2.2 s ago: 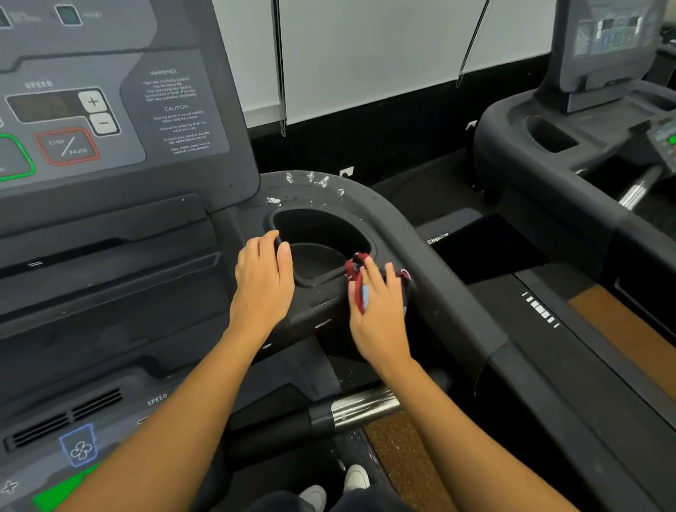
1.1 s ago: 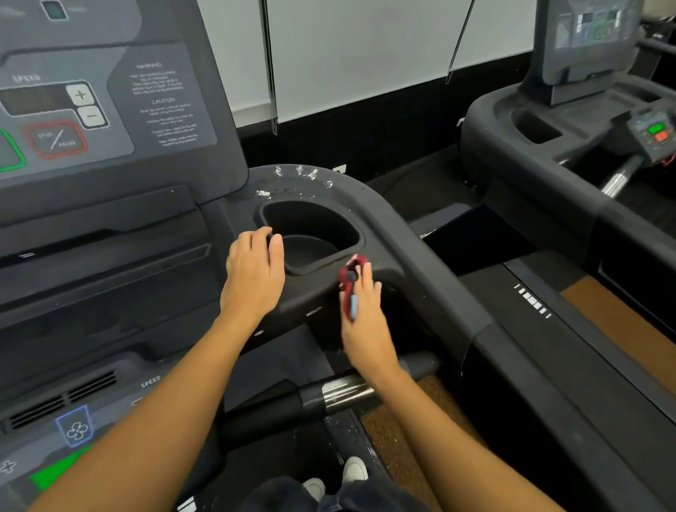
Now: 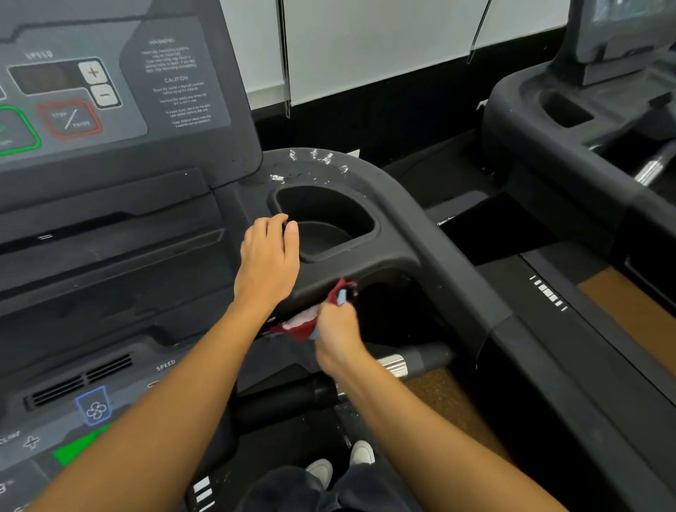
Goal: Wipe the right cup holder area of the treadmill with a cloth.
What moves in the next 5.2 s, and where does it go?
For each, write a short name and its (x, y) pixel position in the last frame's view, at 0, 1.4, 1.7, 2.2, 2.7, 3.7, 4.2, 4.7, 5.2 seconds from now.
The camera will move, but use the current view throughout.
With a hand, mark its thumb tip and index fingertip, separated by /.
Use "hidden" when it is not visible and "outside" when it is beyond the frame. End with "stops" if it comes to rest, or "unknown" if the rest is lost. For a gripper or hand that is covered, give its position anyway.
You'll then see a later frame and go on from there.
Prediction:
red, pink and blue patchwork cloth: (317, 315) (263, 312) (274, 319) (376, 279) (369, 273) (283, 214) (282, 203) (289, 182) (290, 176)
left hand: (290, 225)/(287, 219) (252, 201)/(277, 204) (240, 178)/(275, 189) (365, 234)/(376, 226) (349, 211)/(360, 213) (292, 217)/(266, 173) (282, 196)/(263, 162) (303, 166)/(270, 140) (299, 164)/(271, 137)
right hand: (317, 315)/(319, 295) (293, 307)/(282, 313) (294, 318)/(297, 307) (392, 243)/(366, 240) (411, 200)/(365, 222) (370, 196)/(371, 174) stops

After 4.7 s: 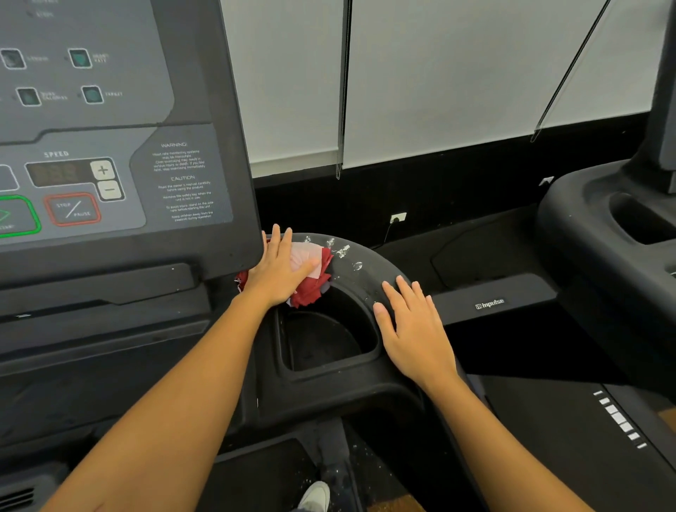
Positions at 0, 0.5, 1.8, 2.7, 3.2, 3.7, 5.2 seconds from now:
red, pink and blue patchwork cloth: (298, 271) (300, 265) (331, 254) (386, 286) (417, 283) (365, 281) (339, 274)
left hand: (314, 258)/(287, 226) (311, 255)/(289, 223) (353, 239)/(343, 222) (424, 284)/(418, 271) (416, 252)/(422, 252) (278, 283)/(277, 263) (241, 305)/(240, 272)
right hand: (377, 304)/(386, 277) (377, 303)/(385, 277) (400, 292)/(401, 276) (435, 285)/(428, 274) (431, 263)/(435, 247) (373, 286)/(353, 264) (301, 276)/(310, 275)

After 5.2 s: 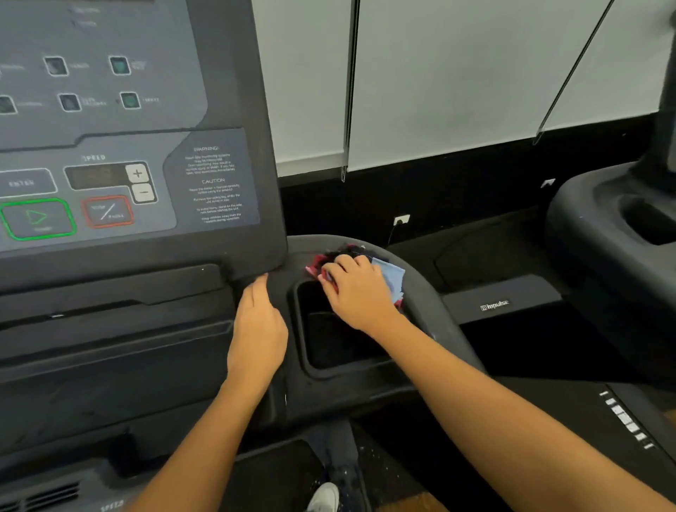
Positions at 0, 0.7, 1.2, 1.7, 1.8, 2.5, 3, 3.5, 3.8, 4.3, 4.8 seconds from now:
red, pink and blue patchwork cloth: (359, 274) (416, 318) (431, 338) (400, 391) (340, 393) (324, 349) (316, 338) (309, 323) (303, 318) (326, 326) (335, 345)
left hand: (265, 305)/(263, 273) (269, 307)/(266, 275) (270, 308)/(268, 276) (274, 307)/(270, 278) (271, 304)/(270, 276) (259, 292)/(262, 272) (265, 288)/(267, 271) (268, 285)/(270, 270) (268, 285)/(271, 269) (271, 288)/(276, 274) (271, 291)/(278, 279)
right hand: (322, 276)/(329, 276) (389, 311)/(394, 307) (409, 335)/(409, 308) (370, 400)/(372, 372) (313, 421)/(313, 386) (318, 297)/(308, 311) (304, 289)/(308, 306) (301, 306)/(293, 311) (301, 327)/(293, 315) (345, 323)/(314, 315) (361, 351)/(339, 370)

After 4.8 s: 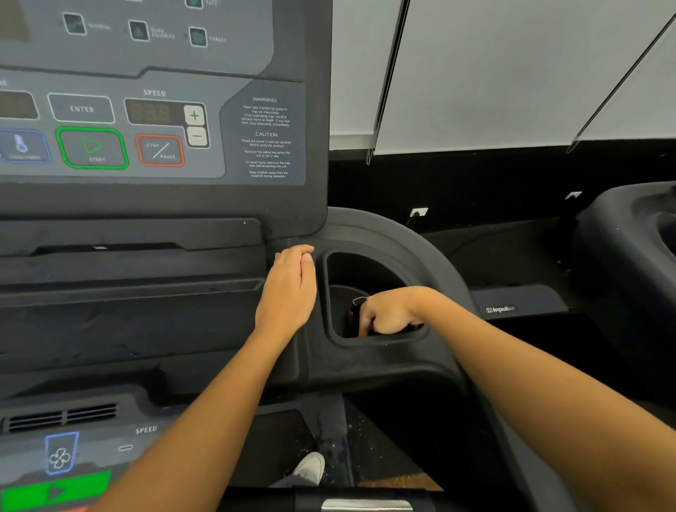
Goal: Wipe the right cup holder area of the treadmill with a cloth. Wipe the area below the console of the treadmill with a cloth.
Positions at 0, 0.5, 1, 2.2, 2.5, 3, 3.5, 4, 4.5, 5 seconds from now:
red, pink and blue patchwork cloth: (356, 319) (352, 322) (395, 345) (299, 421) (285, 341) (272, 301) (272, 310) (162, 309) (255, 323) (265, 353)
left hand: (305, 256)/(311, 246) (304, 257)/(311, 248) (306, 258)/(312, 249) (326, 412)/(238, 321) (296, 344)/(252, 295) (297, 304)/(271, 267) (298, 314)/(271, 275) (193, 310)/(138, 284) (280, 332)/(257, 295) (279, 382)/(276, 316)
right hand: (382, 328)/(357, 343) (371, 326)/(348, 329) (394, 373)/(393, 367) (317, 365)/(289, 348) (289, 300)/(284, 288) (330, 308)/(337, 289) (329, 307)/(333, 323) (331, 310)/(343, 342) stops

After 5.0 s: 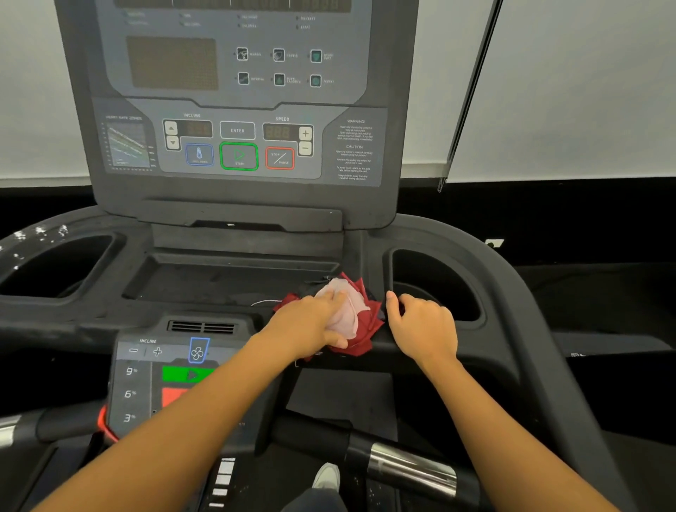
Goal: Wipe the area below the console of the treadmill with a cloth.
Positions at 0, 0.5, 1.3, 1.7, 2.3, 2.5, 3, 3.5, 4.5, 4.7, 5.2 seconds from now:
red, pink and blue patchwork cloth: (336, 316) (348, 338) (347, 338) (392, 344) (382, 329) (369, 298) (299, 265) (246, 282) (157, 278) (155, 279) (122, 312)
left hand: (345, 339)/(347, 290) (358, 412)/(347, 324) (313, 354)/(356, 285) (359, 388)/(371, 323) (366, 346)/(353, 291) (381, 316)/(355, 264) (306, 313)/(277, 237) (120, 293)/(118, 276) (102, 274)/(118, 265) (103, 272)/(115, 259) (32, 267)/(43, 250)
right hand: (390, 293)/(402, 323) (391, 295)/(404, 327) (392, 296)/(404, 326) (400, 296)/(403, 318) (402, 294)/(393, 294) (409, 285)/(370, 282) (275, 268)/(275, 245) (229, 280)/(243, 279) (144, 292)/(143, 273) (140, 290)/(144, 270) (110, 314)/(108, 315)

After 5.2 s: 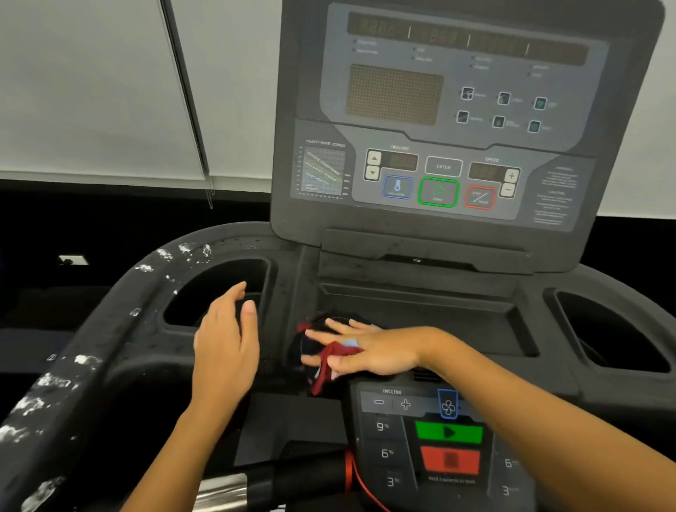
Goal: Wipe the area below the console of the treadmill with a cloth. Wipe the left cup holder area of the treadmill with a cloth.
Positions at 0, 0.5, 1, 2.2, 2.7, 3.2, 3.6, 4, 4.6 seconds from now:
red, pink and blue patchwork cloth: (330, 353) (287, 360) (268, 320) (316, 293) (296, 260) (292, 264) (292, 265) (299, 307) (156, 381)
left hand: (251, 301)/(244, 280) (218, 310)/(224, 293) (284, 335)/(245, 289) (320, 298)/(304, 266) (313, 259)/(297, 226) (295, 264)/(287, 250) (304, 259)/(288, 241) (315, 313)/(290, 283) (208, 414)/(151, 380)
right hand: (327, 357)/(305, 354) (268, 385)/(250, 367) (303, 274)/(252, 294) (344, 316)/(350, 294) (344, 314)/(349, 291) (342, 319)/(349, 290) (342, 320)/(349, 291) (341, 320)/(348, 292) (287, 313)/(286, 278)

